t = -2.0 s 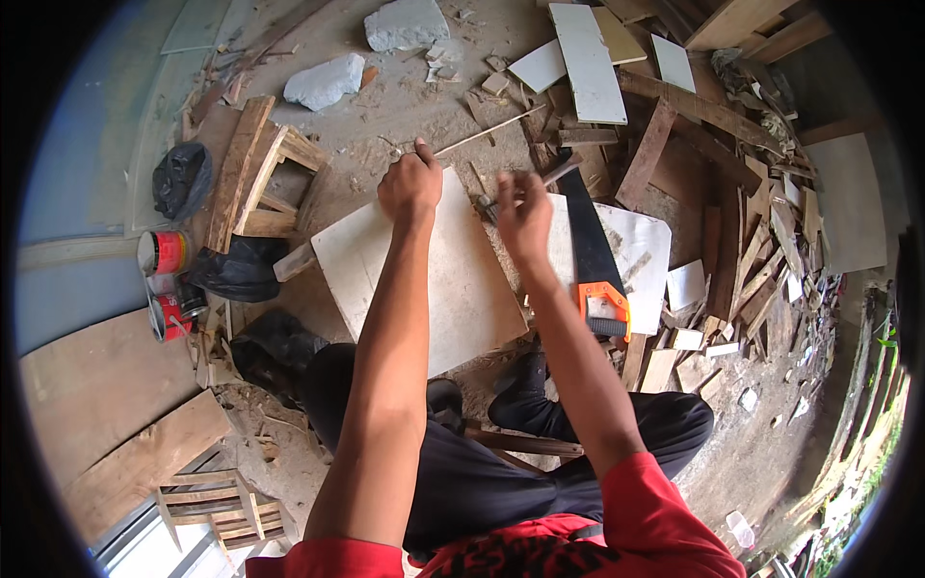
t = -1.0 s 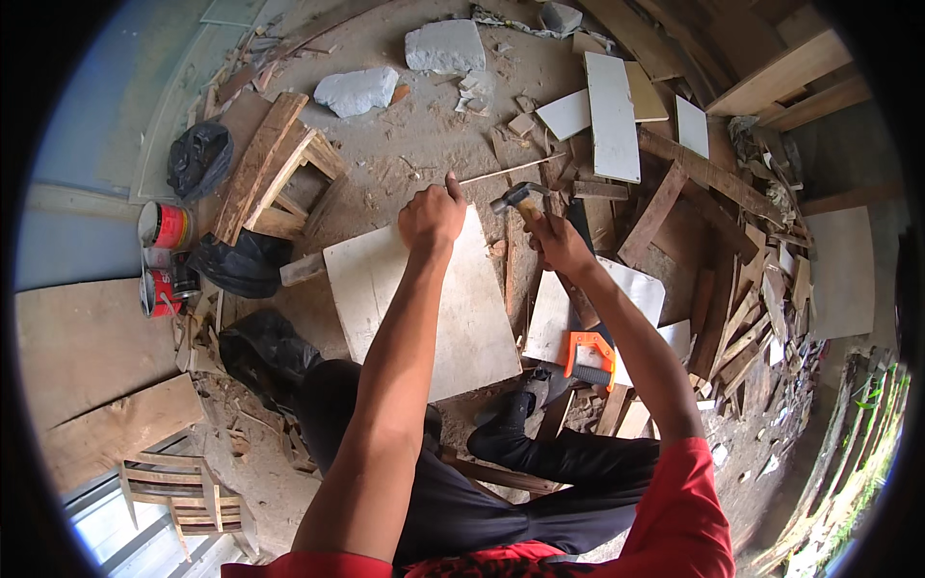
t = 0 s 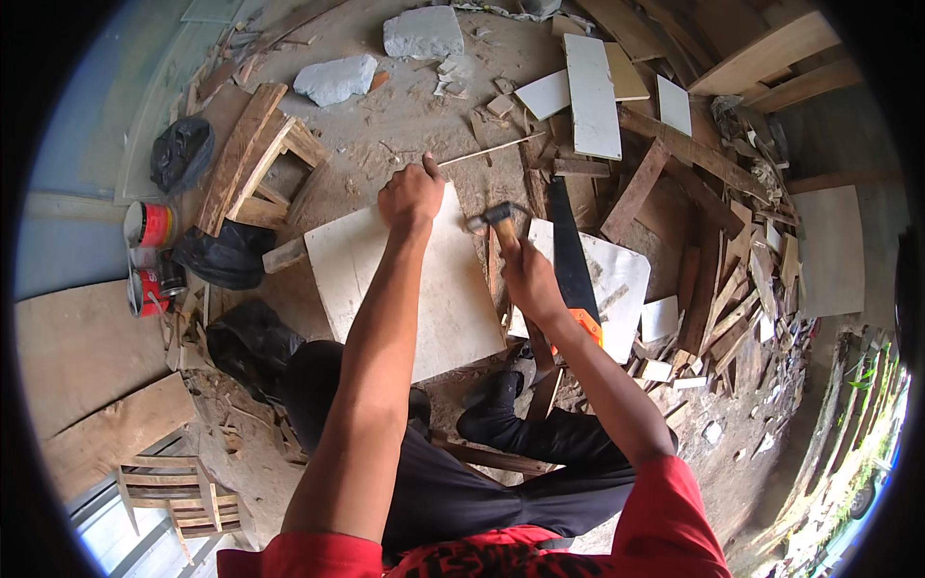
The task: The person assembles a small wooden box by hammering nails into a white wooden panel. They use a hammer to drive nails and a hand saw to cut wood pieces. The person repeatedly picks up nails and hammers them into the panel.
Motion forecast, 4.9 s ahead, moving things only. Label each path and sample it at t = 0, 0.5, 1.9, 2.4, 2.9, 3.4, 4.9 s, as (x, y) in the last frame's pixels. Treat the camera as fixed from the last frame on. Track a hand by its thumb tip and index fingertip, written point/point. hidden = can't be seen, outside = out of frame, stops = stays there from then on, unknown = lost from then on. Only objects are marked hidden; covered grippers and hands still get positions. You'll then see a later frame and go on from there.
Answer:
wooden box with white top panel: (408, 283) (407, 287) (406, 277) (417, 282) (409, 277) (398, 273) (395, 267)
claw hammer with wooden handle: (520, 275) (506, 250) (512, 305) stops
left hand: (428, 155)/(421, 185) (427, 155)/(419, 184) (422, 148)/(408, 173) (387, 198)/(360, 200) (324, 237)/(320, 260) (313, 264)/(322, 259) (318, 256)/(316, 244)
right hand: (511, 244)/(512, 257) (490, 234)/(503, 233) (469, 338)/(490, 331) (481, 321)/(487, 322) (497, 251)/(490, 264) (475, 288)/(480, 271) (474, 269)/(478, 265)

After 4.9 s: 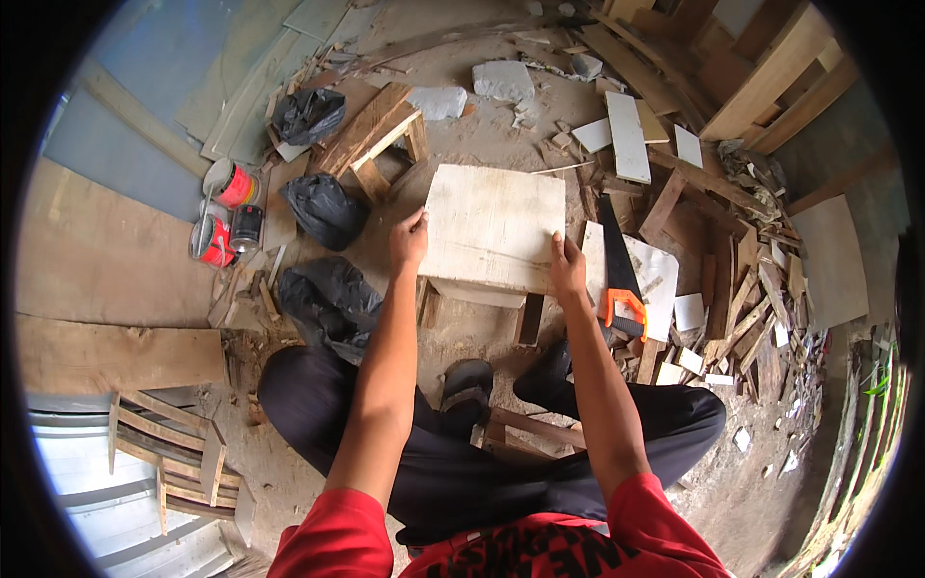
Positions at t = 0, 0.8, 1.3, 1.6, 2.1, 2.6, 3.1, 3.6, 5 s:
wooden box with white top panel: (491, 231) (495, 233) (497, 239) (495, 235) (490, 232) (494, 230) (493, 230) (495, 227) (464, 223)
left hand: (428, 212)/(424, 207) (430, 215)/(426, 209) (430, 221)/(427, 213) (424, 214)/(424, 222) (415, 212)/(416, 237) (421, 210)/(424, 234) (427, 210)/(424, 202) (444, 210)/(441, 186) (437, 215)/(418, 187)
right hand: (555, 235)/(553, 241) (557, 240)/(554, 248) (552, 252)/(566, 226) (535, 248)/(541, 222) (528, 236)/(565, 208) (530, 237)/(568, 218) (526, 240)/(567, 223) (523, 234)/(565, 219) (502, 223)/(500, 228)

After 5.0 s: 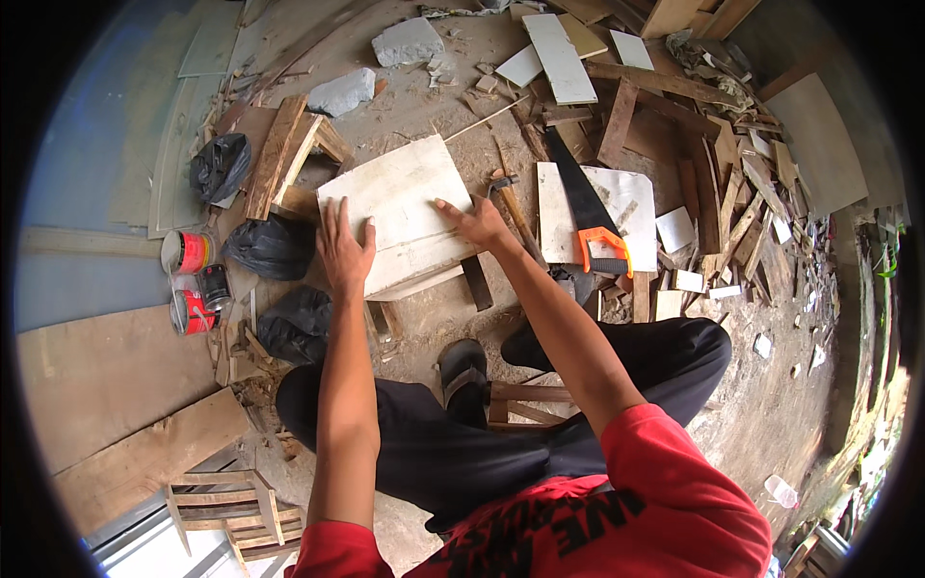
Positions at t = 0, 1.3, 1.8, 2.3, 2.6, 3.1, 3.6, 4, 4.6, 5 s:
hand saw with orange handle: (585, 207) (588, 208) (556, 198) (475, 159) (455, 153) (429, 125) (410, 103) (409, 108) (399, 100) (415, 97)
left hand: (370, 220)/(342, 199) (456, 261)/(438, 207) (430, 215)/(396, 187) (411, 192)/(371, 174) (415, 210)/(373, 189) (417, 222)/(374, 199) (419, 219)/(378, 199) stops
right hand: (437, 205)/(441, 206) (595, 260)/(602, 237) (555, 245)/(562, 241) (490, 218)/(499, 225) (486, 235)/(502, 233) (462, 210)/(480, 214) (430, 192)/(453, 178) (439, 188)/(459, 181) (427, 177)/(447, 171) (460, 161)/(474, 162)

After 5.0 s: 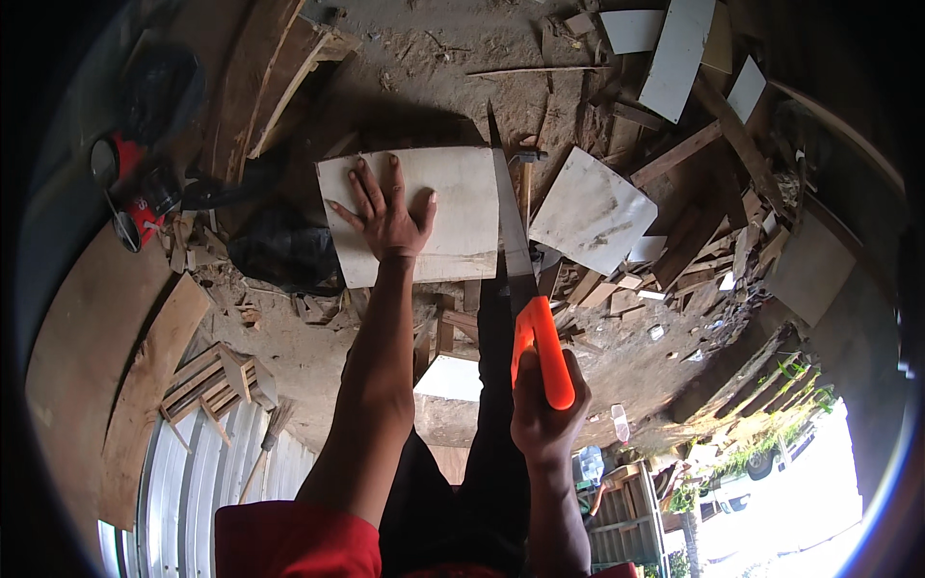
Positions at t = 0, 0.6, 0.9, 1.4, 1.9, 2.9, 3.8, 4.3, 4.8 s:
hand saw with orange handle: (519, 267) (512, 306) (513, 300) (518, 259) (511, 270) (519, 296) (508, 271) (507, 255) (509, 212)
right hand: (521, 365)/(530, 363) (508, 398)/(517, 396) (506, 403)/(512, 397) (518, 343)/(512, 351) (506, 357)/(509, 358) (516, 374)/(520, 378) (503, 344)/(503, 342) (504, 340)/(506, 345) (512, 284)/(501, 289)

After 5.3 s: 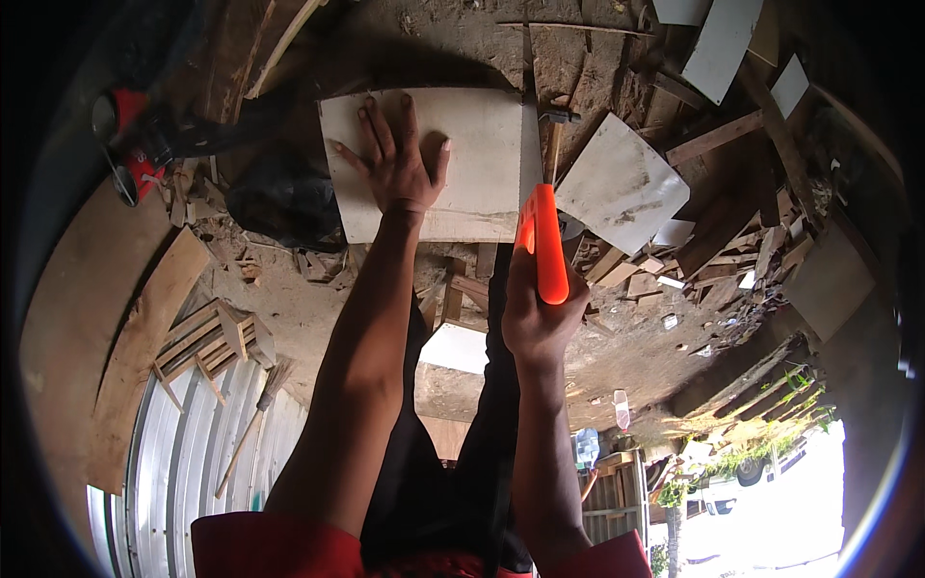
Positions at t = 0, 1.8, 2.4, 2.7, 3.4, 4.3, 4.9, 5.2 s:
hand saw with orange handle: (533, 169) (538, 173) (535, 251) (535, 232) (522, 251) (539, 265) (527, 269) (530, 274)
left hand: (448, 141)/(410, 98) (460, 121)/(425, 87) (469, 80)/(448, 92) (472, 86)/(451, 93) (472, 84)/(449, 97) (475, 82)/(452, 93) stops
right hand: (521, 250)/(521, 269) (527, 273)/(528, 277) (517, 339)/(515, 344) (521, 323)/(519, 329) (498, 359)/(501, 362) (524, 357)/(524, 372) (508, 364)/(510, 367) (514, 369)/(512, 373)

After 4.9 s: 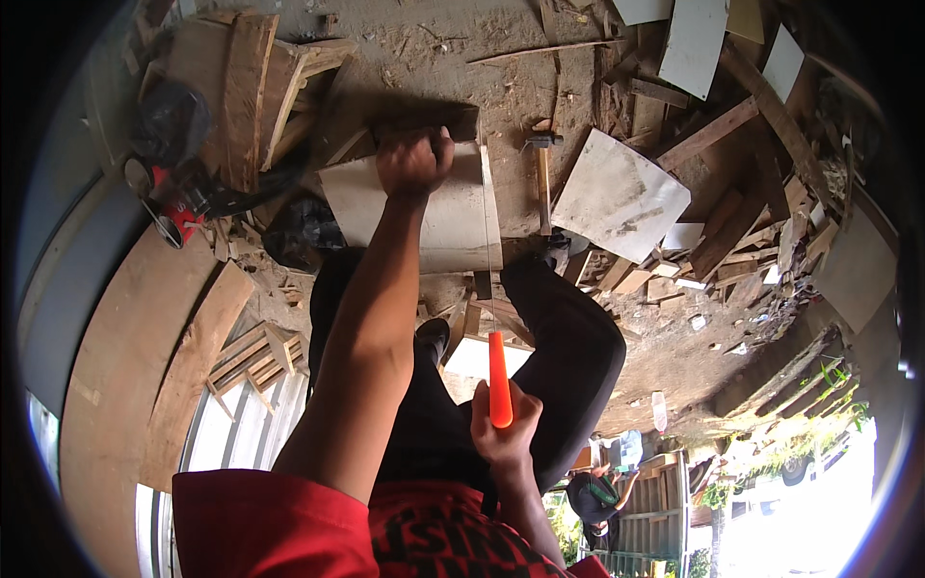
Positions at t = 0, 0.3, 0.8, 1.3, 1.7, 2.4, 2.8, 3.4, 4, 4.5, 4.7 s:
hand saw with orange handle: (491, 301) (495, 305) (495, 298) (492, 241) (497, 314) (498, 315) (487, 275) (481, 293) (483, 279) (477, 296) (485, 317)
left hand: (444, 128)/(431, 134) (443, 128)/(432, 137) (449, 128)/(431, 137) (451, 132)/(435, 138) (445, 124)/(428, 138) (452, 127)/(431, 139) (442, 125)/(427, 133) (427, 126)/(410, 141) (421, 129)/(395, 115) (438, 157)/(398, 133) (443, 160)/(403, 134)
right hand: (476, 379)/(479, 381) (480, 383)/(481, 386) (481, 371)/(486, 389) (480, 335)/(486, 351) (477, 394)/(482, 407) (494, 375)/(496, 390) (477, 369)/(482, 385) (450, 369)/(468, 374) (455, 357)/(470, 354) (461, 396)/(472, 375) (466, 414)/(477, 398)

